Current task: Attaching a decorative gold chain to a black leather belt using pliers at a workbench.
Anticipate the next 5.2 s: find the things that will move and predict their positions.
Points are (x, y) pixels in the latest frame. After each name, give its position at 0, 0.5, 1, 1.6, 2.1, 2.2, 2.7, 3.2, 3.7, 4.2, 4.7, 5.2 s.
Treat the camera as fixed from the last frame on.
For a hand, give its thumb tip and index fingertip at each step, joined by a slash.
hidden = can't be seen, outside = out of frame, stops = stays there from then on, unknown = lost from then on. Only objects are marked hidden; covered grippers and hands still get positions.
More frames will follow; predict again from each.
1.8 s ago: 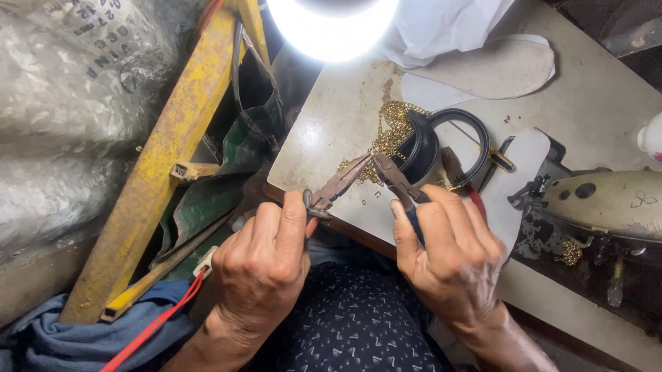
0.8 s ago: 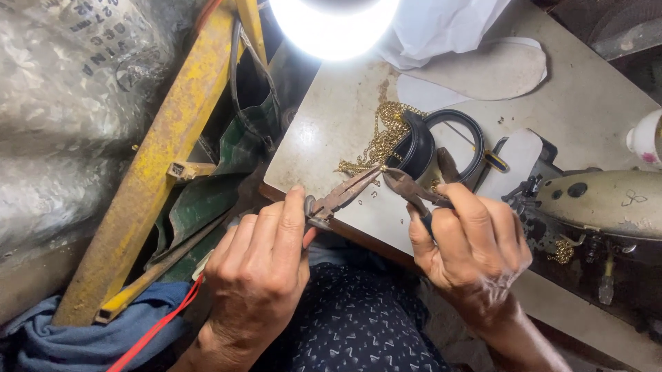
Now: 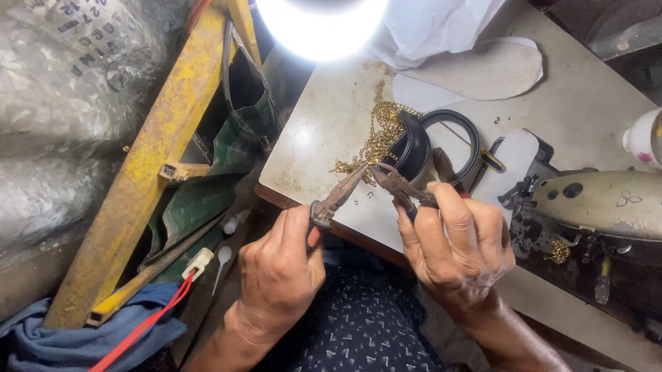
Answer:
rusty needle-nose pliers: (329, 205) (318, 201) (324, 216) (324, 225) (323, 223) (322, 224) (324, 223) (319, 215) (285, 190) (287, 186) (292, 186) (297, 187)
blue-handled cutting pliers: (407, 193) (411, 215) (401, 229) (413, 237) (426, 233) (426, 232) (425, 224) (433, 217) (408, 187) (399, 166) (404, 169) (411, 171)
gold chain: (379, 144) (379, 143) (378, 147) (379, 148) (380, 146) (381, 147) (381, 147) (382, 147) (376, 137) (374, 128) stops
left hand: (308, 228)/(311, 222) (298, 217)/(295, 200) (310, 243)/(293, 204) (288, 223)/(291, 210) (301, 240)/(291, 207) (299, 237)/(290, 210) (309, 248)/(293, 208) (306, 240)/(287, 202) (267, 215)/(249, 180) (268, 212)/(250, 174) (278, 212)/(256, 175) (284, 215)/(259, 175)
right hand: (400, 202)/(427, 223) (415, 233)/(406, 248) (415, 234)/(395, 252) (426, 244)/(419, 268) (437, 249)/(418, 253) (439, 244)/(413, 253) (438, 241)/(438, 262) (429, 244)/(458, 239) (405, 203)/(427, 214) (388, 181)/(432, 188) (390, 180)/(437, 187) (401, 187)/(442, 191)

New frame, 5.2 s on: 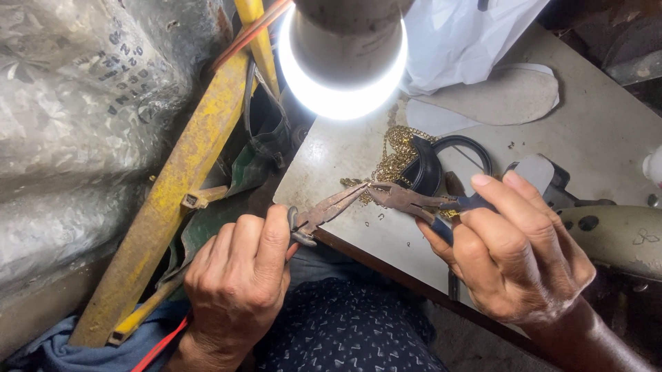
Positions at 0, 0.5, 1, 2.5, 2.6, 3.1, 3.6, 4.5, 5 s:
rusty needle-nose pliers: (313, 217) (313, 220) (316, 222) (329, 232) (328, 232) (327, 231) (332, 234) (336, 224) (332, 237)
blue-handled cutting pliers: (426, 207) (429, 208) (431, 209) (436, 219) (434, 217) (431, 216) (438, 212) (444, 207) (447, 220)
left hand: (301, 246)/(278, 204) (302, 252)/(278, 205) (303, 252)/(280, 206) (314, 263)/(291, 219) (312, 261)/(292, 220) (301, 246)/(297, 225) (299, 250)/(306, 228) (324, 254)/(298, 200) (307, 250)/(297, 206)
right hand: (416, 222)/(457, 228) (422, 218)/(467, 228) (431, 216)/(467, 227) (436, 234)/(463, 188) (433, 232)/(463, 188) (427, 232)/(458, 190) (437, 222)/(467, 182) (439, 217)/(461, 187) (448, 228)/(469, 187)

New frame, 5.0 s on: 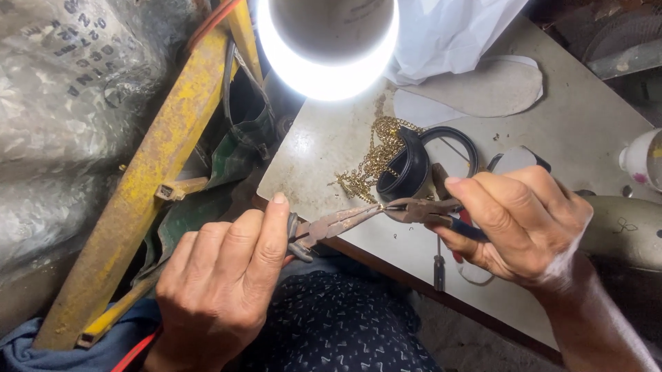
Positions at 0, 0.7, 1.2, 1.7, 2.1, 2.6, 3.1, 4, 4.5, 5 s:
rusty needle-nose pliers: (317, 230) (317, 248) (323, 248) (325, 247) (325, 243) (318, 229) (317, 234) (303, 209) (318, 178) (320, 178)
blue-handled cutting pliers: (433, 212) (436, 231) (439, 226) (439, 222) (437, 215) (433, 206) (433, 212) (445, 215) (424, 235) (425, 240)
left hand: (290, 244)/(279, 199) (295, 263)/(290, 224) (286, 256)/(304, 237) (289, 260)/(312, 249) (303, 260)/(320, 249) (275, 240)/(302, 212) (274, 241)/(292, 221) (332, 238)/(331, 226) (369, 236)/(354, 222) (368, 233)/(354, 218)
right hand: (434, 220)/(455, 179) (443, 246)/(450, 192) (446, 240)/(458, 189) (439, 227)/(459, 184) (436, 222)/(457, 179) (428, 218)/(446, 167) (433, 219)/(450, 175) (430, 225)/(451, 184) (418, 245)/(431, 209) (420, 259)/(422, 215)

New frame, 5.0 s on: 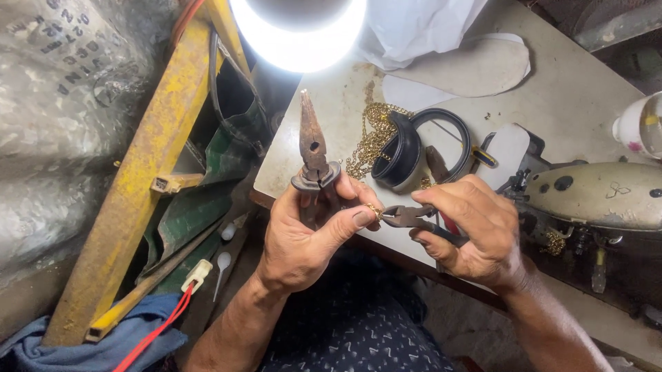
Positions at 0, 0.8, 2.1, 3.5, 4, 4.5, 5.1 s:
rusty needle-nose pliers: (314, 162) (324, 156) (294, 140) (301, 141) (301, 144) (307, 140) (313, 141)
blue-handled cutting pliers: (423, 219) (424, 206) (429, 197) (432, 191) stops
gold chain: (369, 150) (375, 145) (380, 144) (385, 135) stops
left hand: (365, 213)/(351, 199) (368, 198)/(354, 186) (355, 185)/(338, 168) (371, 186)/(350, 166) (368, 188)/(346, 166) (374, 184)/(358, 163) (375, 190)/(359, 166)
right hand: (420, 237)/(419, 195) (417, 217)/(437, 183) (411, 197)/(429, 170) (400, 175)/(404, 175) (408, 182)/(401, 162) (392, 190)/(394, 180) (399, 184)/(394, 176)

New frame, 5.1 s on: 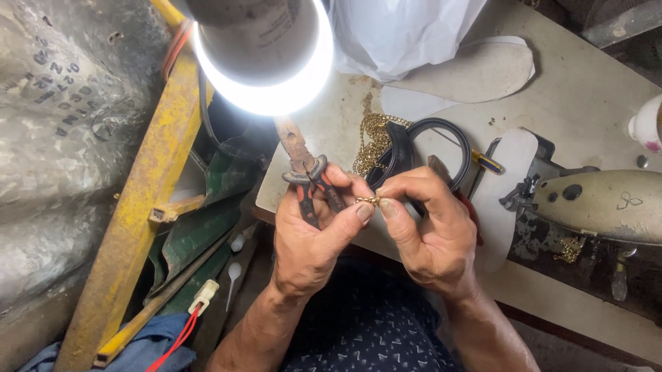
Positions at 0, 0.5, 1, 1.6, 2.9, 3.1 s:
rusty needle-nose pliers: (302, 161) (292, 164) (291, 163) (298, 162) (292, 185) (296, 191)
left hand: (366, 208)/(349, 184) (363, 208)/(342, 184) (358, 208)/(337, 182) (363, 207)/(344, 183) (359, 210)/(344, 198) (364, 204)/(346, 195)
right hand: (390, 201)/(385, 193) (378, 211)/(383, 190) (382, 204)/(380, 192) (380, 206)/(382, 198) (381, 203)/(378, 202) (380, 197)/(376, 197)

